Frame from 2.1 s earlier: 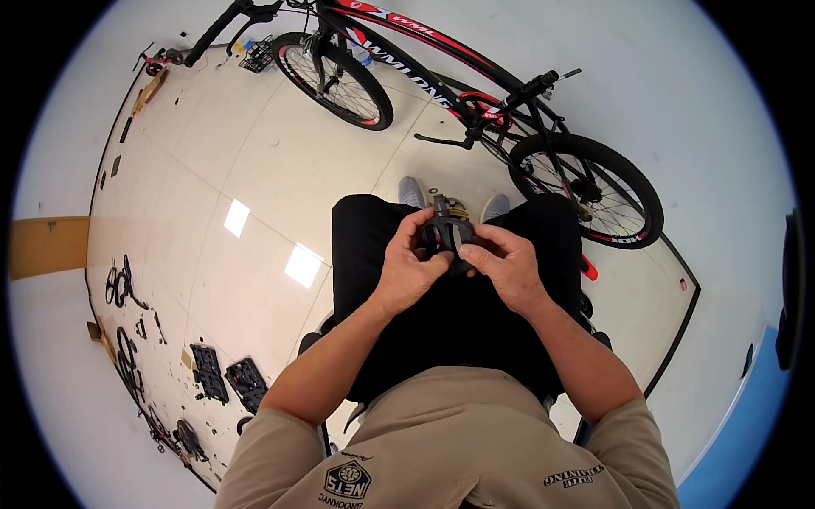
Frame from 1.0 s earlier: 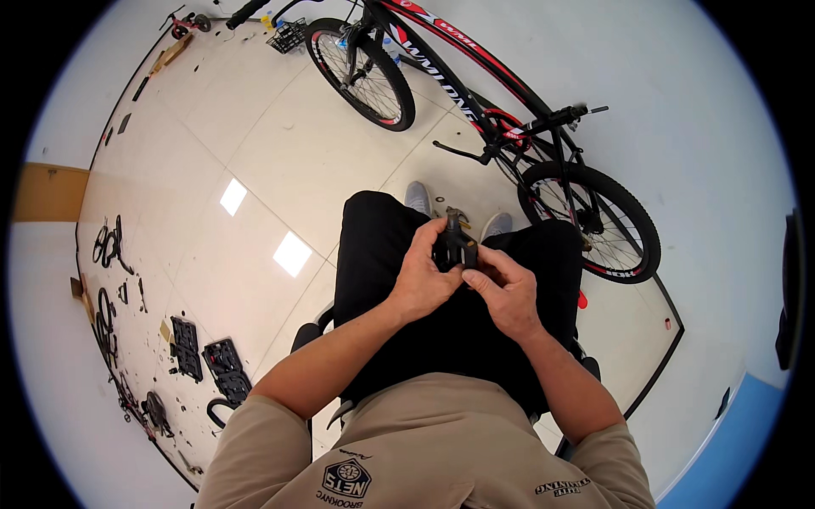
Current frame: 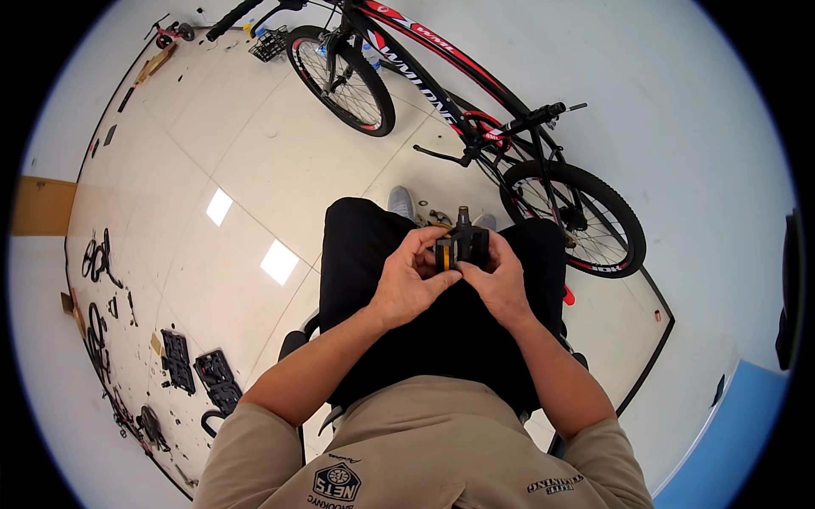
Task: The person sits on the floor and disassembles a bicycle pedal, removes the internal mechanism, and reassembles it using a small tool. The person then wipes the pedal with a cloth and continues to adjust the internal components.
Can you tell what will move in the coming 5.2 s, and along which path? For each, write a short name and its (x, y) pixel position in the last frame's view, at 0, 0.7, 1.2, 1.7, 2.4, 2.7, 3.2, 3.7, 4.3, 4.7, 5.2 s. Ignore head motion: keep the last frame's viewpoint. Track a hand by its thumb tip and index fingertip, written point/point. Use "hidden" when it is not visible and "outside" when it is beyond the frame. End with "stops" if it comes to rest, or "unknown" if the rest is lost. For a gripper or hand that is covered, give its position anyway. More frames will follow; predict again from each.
black bicycle pedal with orange reflectors: (462, 247) (466, 256) (454, 246) (452, 264) (447, 273) (446, 278) (444, 274) (450, 277) (433, 259) (444, 262) (442, 264)
left hand: (456, 277)/(445, 233) (455, 283)/(449, 243) (445, 259)/(441, 233) (439, 263)/(438, 239) (444, 254)/(452, 255) (450, 273)/(457, 274) (448, 265)/(455, 262) (463, 285)/(466, 282) (434, 272)/(436, 256) (438, 277)/(439, 255) (439, 278)/(438, 256)
right hand: (461, 263)/(472, 234) (466, 268)/(476, 237) (463, 259)/(468, 239) (468, 254)/(462, 252) (470, 248)/(455, 263) (473, 250)/(459, 271) (478, 248)/(460, 262) (479, 250)/(461, 258) (479, 250)/(471, 237) (469, 259)/(463, 239) (468, 255)/(464, 247)

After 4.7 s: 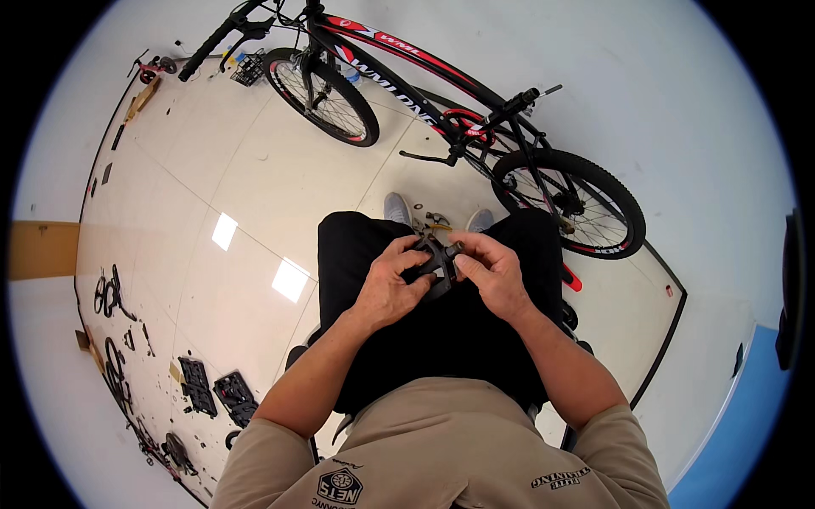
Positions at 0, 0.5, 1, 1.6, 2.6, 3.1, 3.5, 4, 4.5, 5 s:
right hand: (458, 259)/(450, 239) (456, 255)/(452, 248) (455, 257)/(450, 246) (458, 255)/(461, 257) (455, 258)/(457, 256) (457, 258)/(458, 253) (457, 256)/(457, 256) (457, 254)/(458, 256) (459, 255)/(456, 255) (459, 251)/(466, 258)

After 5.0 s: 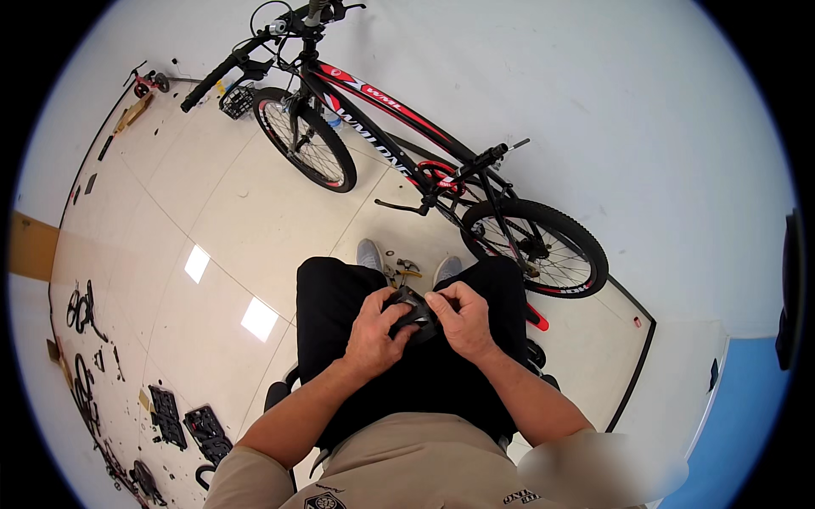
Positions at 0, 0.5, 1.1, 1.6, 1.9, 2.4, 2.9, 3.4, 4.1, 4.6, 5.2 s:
left hand: (413, 328)/(409, 306) (416, 316)/(406, 301) (424, 327)/(421, 315) (422, 326)/(415, 308) (423, 326)/(419, 309) (426, 328)/(421, 310) (426, 332)/(421, 310) (426, 329)/(419, 311) (427, 328)/(419, 309) (428, 331)/(418, 321) (427, 329)/(419, 320)

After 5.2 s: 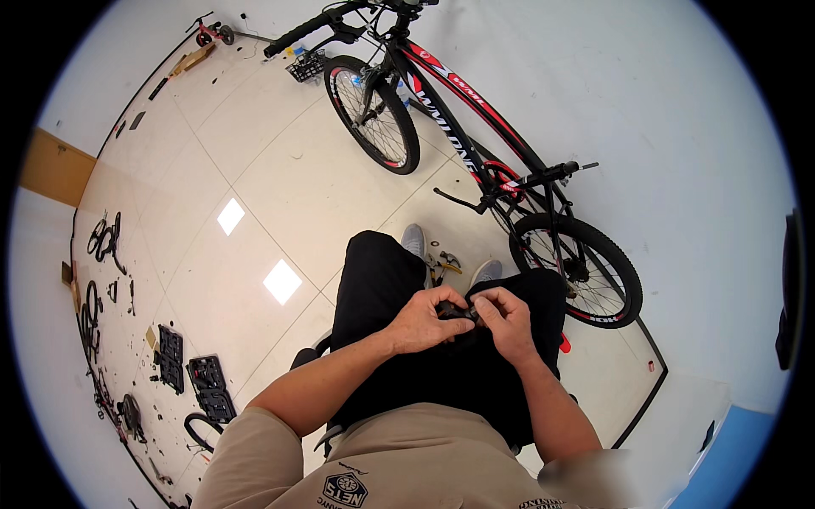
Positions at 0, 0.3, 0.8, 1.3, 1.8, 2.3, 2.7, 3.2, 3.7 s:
left hand: (470, 325)/(463, 314) (470, 324)/(468, 312) (467, 327)/(462, 313) (457, 319)/(456, 306) (459, 321)/(455, 309) (456, 323)/(454, 306) (457, 321)/(460, 298) (452, 288)/(453, 292) (458, 309)/(456, 295)
right hand: (477, 303)/(477, 304) (475, 305)/(477, 308) (473, 302)/(482, 314) (468, 301)/(471, 305) (465, 303)/(468, 307) (465, 302)/(470, 307) (469, 297)/(473, 306) (490, 288)/(480, 289) (488, 291)/(485, 299)

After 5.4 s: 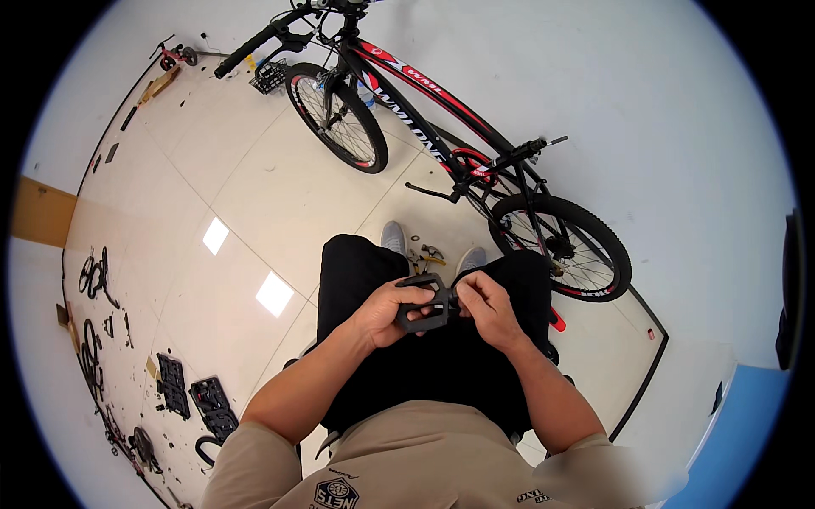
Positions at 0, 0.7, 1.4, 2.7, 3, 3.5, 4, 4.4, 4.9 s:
black bicycle pedal with orange reflectors: (423, 303) (424, 303) (422, 302) (426, 305) (427, 304) (424, 295) (394, 272) (395, 271) (388, 256)
left hand: (431, 293)/(429, 292) (432, 291)/(432, 292) (431, 290)/(429, 292) (434, 294)/(430, 293) (439, 297)/(431, 289) (436, 307)/(432, 295) (395, 260)/(397, 261) (385, 263)/(386, 264) (380, 264)/(387, 257)
right hand: (464, 279)/(463, 302) (465, 280)/(463, 296) (464, 285)/(465, 298) (459, 294)/(460, 296) (462, 291)/(463, 298) (460, 280)/(460, 306) (454, 284)/(455, 283) (435, 287)/(436, 278) (442, 272)/(443, 261)

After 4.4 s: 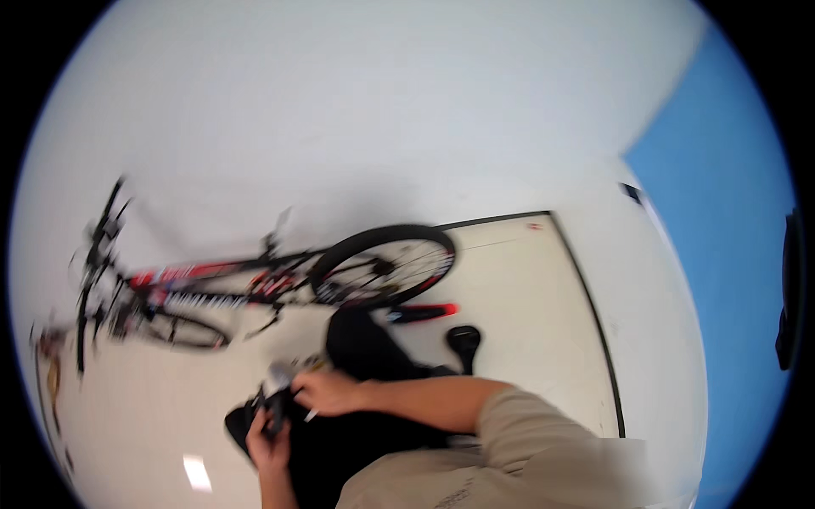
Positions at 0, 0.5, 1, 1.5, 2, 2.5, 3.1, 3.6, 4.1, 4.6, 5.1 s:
black bicycle pedal with orange reflectors: (271, 410) (256, 405) (249, 378) (235, 354) (219, 350) (233, 341) (242, 340) (248, 351) stops
black bicycle crank arm: (262, 328) (262, 328) (262, 328) (262, 328) (256, 332) (263, 311) (256, 317) (250, 317) stops
left hand: (260, 411)/(262, 411) (256, 415)/(257, 407) (245, 373)/(248, 375) (228, 350)/(230, 352) (212, 347)/(216, 348) (228, 336)/(230, 337) (237, 334)/(240, 334) (240, 349)/(242, 349) (243, 346)/(247, 347) (243, 343)/(246, 344) (242, 339)/(252, 340)
right hand: (299, 398)/(297, 390) (291, 385)/(287, 377) (311, 382)/(304, 374) (285, 338)/(287, 342) (268, 321)/(266, 326) (276, 306)/(272, 309) (264, 326)/(258, 321) (255, 325)/(250, 325) (253, 325)/(245, 323) stops

